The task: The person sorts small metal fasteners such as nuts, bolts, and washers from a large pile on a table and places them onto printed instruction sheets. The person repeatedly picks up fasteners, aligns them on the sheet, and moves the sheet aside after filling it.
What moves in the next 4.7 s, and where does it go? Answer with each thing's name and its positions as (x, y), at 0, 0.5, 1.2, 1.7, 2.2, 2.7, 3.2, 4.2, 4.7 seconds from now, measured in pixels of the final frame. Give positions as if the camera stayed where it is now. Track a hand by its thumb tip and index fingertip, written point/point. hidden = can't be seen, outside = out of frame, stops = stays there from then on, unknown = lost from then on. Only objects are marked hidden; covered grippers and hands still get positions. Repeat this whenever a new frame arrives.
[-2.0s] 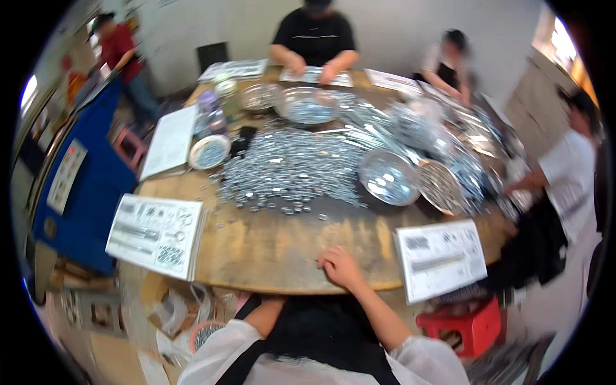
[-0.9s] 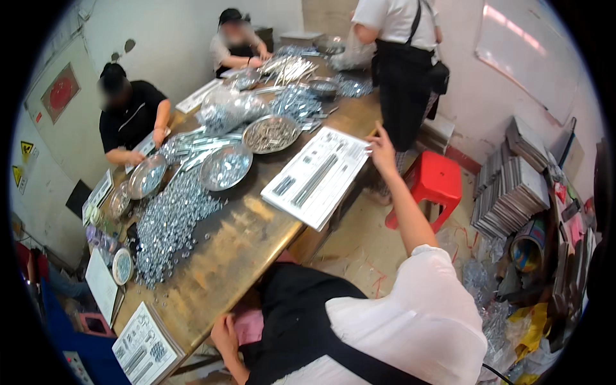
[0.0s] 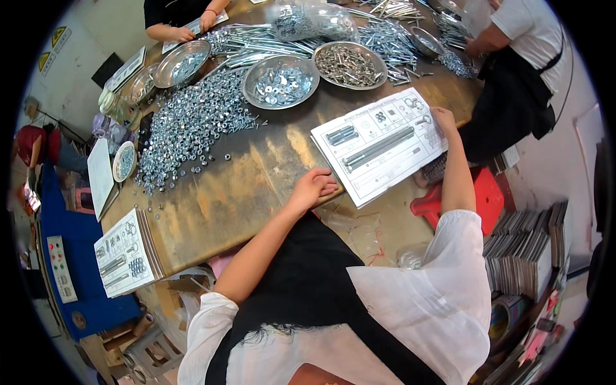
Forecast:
printed hardware sheet: (382, 145) (385, 142) (254, 208) (246, 211) stops
metal bowl of washers: (280, 82) (280, 82) (280, 82) (280, 82) (284, 81) (234, 80) (211, 81) stops
long steel bolt: hidden hidden hidden hidden hidden (301, 77) (282, 76) (220, 243) (226, 240)
left hand: (327, 178)/(331, 174) (343, 178)/(337, 173) (199, 250)/(199, 242) (185, 234)/(190, 240) (178, 232)/(183, 238) (177, 237)/(181, 240) (177, 237)/(182, 241) (198, 262)/(192, 254) (203, 258)/(198, 250)
right hand: (430, 108)/(428, 110) (436, 108)/(432, 108) (322, 156)/(322, 152) (312, 164)/(315, 158) (309, 93)/(306, 108) (264, 92)/(262, 101) (300, 77)/(305, 72) (258, 218)/(256, 214) (270, 225)/(268, 219)

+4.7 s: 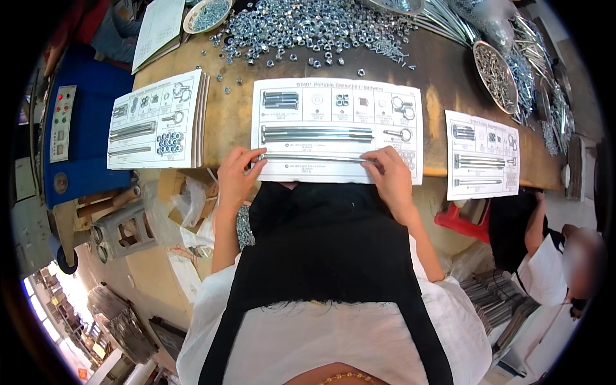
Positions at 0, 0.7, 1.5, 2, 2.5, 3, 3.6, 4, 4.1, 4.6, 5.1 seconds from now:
small bunch of hex nuts: hidden hidden (366, 65) (364, 62) (411, 152) (412, 164) (402, 165) stops
small bunch of hex nuts: hidden hidden (295, 63) (318, 68) (366, 106) (398, 164) (387, 166) stops
small bunch of hex nuts: hidden hidden hidden hidden hidden hidden hidden hidden (337, 56) (370, 78) (398, 152)
small bunch of hex nuts: hidden hidden hidden hidden hidden hidden hidden hidden (299, 55) (321, 69) (390, 154)
left hand: (263, 162)/(262, 151) (312, 58)/(311, 54) (296, 65)/(297, 58) (322, 75)/(325, 67) (369, 117)/(375, 105) (391, 171)/(396, 163) (324, 64)/(318, 58) (305, 57)/(300, 56) (297, 59)/(297, 54) (327, 79)/(327, 70) (387, 154)/(394, 148)
right hand: (365, 165)/(367, 158) (342, 63)/(342, 60) (363, 64)/(365, 62) (359, 69)/(360, 59) (406, 159)/(407, 146) (406, 173)/(407, 160) (333, 55)/(336, 52) (337, 59)/(348, 49) (334, 62)/(343, 51) (374, 86)/(375, 77) (408, 156)/(407, 148)

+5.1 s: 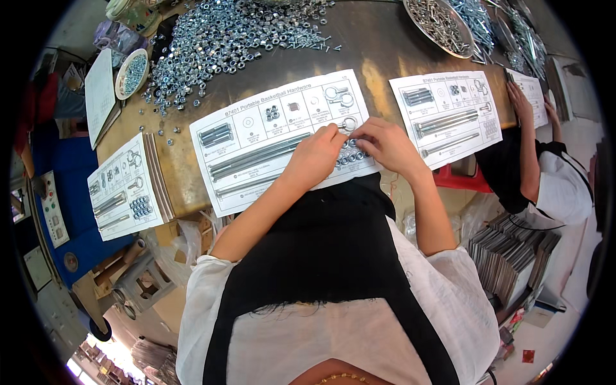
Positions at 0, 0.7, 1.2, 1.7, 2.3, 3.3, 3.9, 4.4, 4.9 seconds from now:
small bunch of hex nuts: hidden hidden hidden hidden (282, 61) (326, 68) (354, 136) (353, 141) (354, 143)
small bunch of hex nuts: hidden hidden hidden hidden (244, 73) (247, 75) (343, 138) (342, 144) (336, 148)
left hand: (340, 150)/(345, 142) (241, 67)/(239, 59) (249, 77)/(241, 69) (248, 88)/(240, 84) (241, 72)/(241, 68) (250, 81)/(250, 71) (337, 142)/(342, 133) (336, 150)/(343, 139) (321, 47)/(317, 43)
right hand: (363, 145)/(358, 137) (275, 68)/(274, 63) (265, 64)/(265, 56) (257, 77)/(253, 69) (285, 61)/(285, 60) (328, 77)/(325, 67) (361, 138)/(357, 130) (363, 138)/(358, 135) (339, 51)/(339, 48)

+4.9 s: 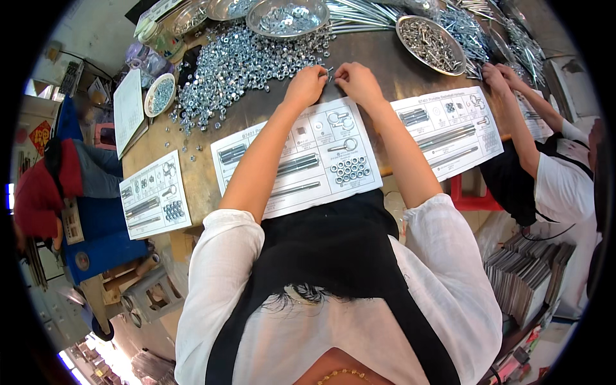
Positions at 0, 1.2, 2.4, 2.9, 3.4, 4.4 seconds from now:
small screws: (332, 74) hidden (300, 131) (331, 72) (319, 131) (303, 133)
left hand: (324, 78)/(321, 74) (265, 140)/(262, 127) (293, 126)/(295, 117) (326, 87)/(317, 86) (303, 139)/(300, 137) (296, 133)/(299, 128)
right hand: (340, 81)/(340, 77) (344, 142)/(342, 143) (310, 128)/(312, 121) (334, 74)/(336, 71) (321, 134)/(328, 127) (308, 137)/(314, 129)

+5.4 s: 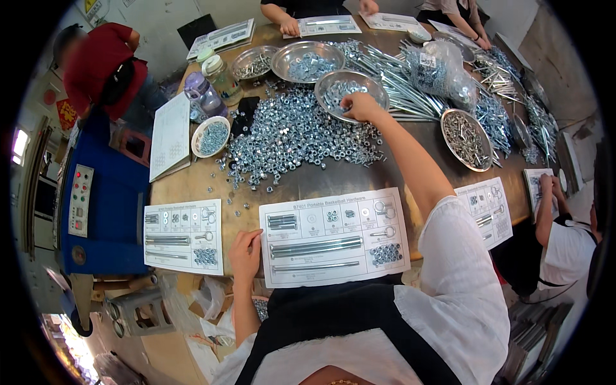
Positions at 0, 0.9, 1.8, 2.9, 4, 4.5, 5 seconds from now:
stack of flat washers: hidden (356, 87) (351, 181) (349, 304) (329, 276) (314, 273) (332, 259)
stack of flat washers: hidden hidden hidden hidden (320, 278) (311, 211) (311, 211)
left hand: (259, 238)/(261, 232) (260, 271)/(260, 265) (360, 229)/(354, 222) (342, 315)/(347, 305) (322, 283)/(321, 271) (311, 216)/(309, 208) (315, 246)/(318, 228)
right hand: (343, 119)/(343, 108) (356, 81)/(356, 75) (360, 169)/(349, 158) (350, 315)/(345, 306) (327, 282)/(324, 272) (314, 280)/(309, 275) (328, 267)/(323, 257)

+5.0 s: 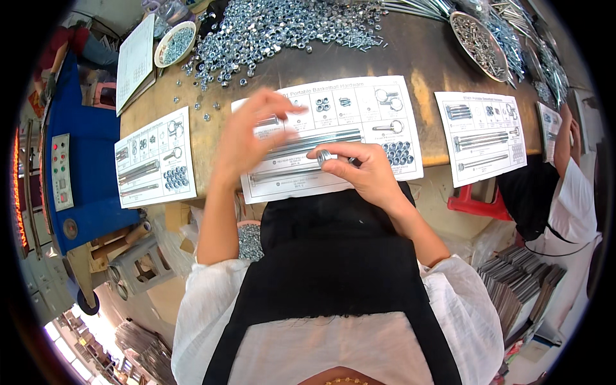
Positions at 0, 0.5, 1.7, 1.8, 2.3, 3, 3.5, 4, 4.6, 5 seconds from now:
printed hardware sheet: (327, 139) (327, 139) (327, 139) (327, 139) (323, 138) (224, 150) (155, 162) (157, 161) (145, 162) (145, 162)
stack of flat washers: (324, 158) (326, 170) (295, 112) (295, 112) (295, 112) (295, 112) (295, 112) (295, 112) hidden hidden
left hand: (300, 139)/(302, 115) (314, 174)/(320, 156) (289, 128)/(288, 125) (266, 134)/(263, 131) (249, 196)/(241, 177) (170, 205)/(162, 187) (120, 202)/(115, 186) (123, 201)/(120, 188) (191, 177)/(199, 167) (227, 155)/(239, 149)
right hand: (319, 167)/(312, 155) (321, 177)/(315, 160) (366, 141)/(362, 144) (391, 132)/(383, 125) (416, 107)/(414, 110) (328, 96)/(326, 102) (194, 135)/(198, 138) (194, 133)/(198, 139) (511, 110)/(512, 102) (522, 145)/(521, 142)

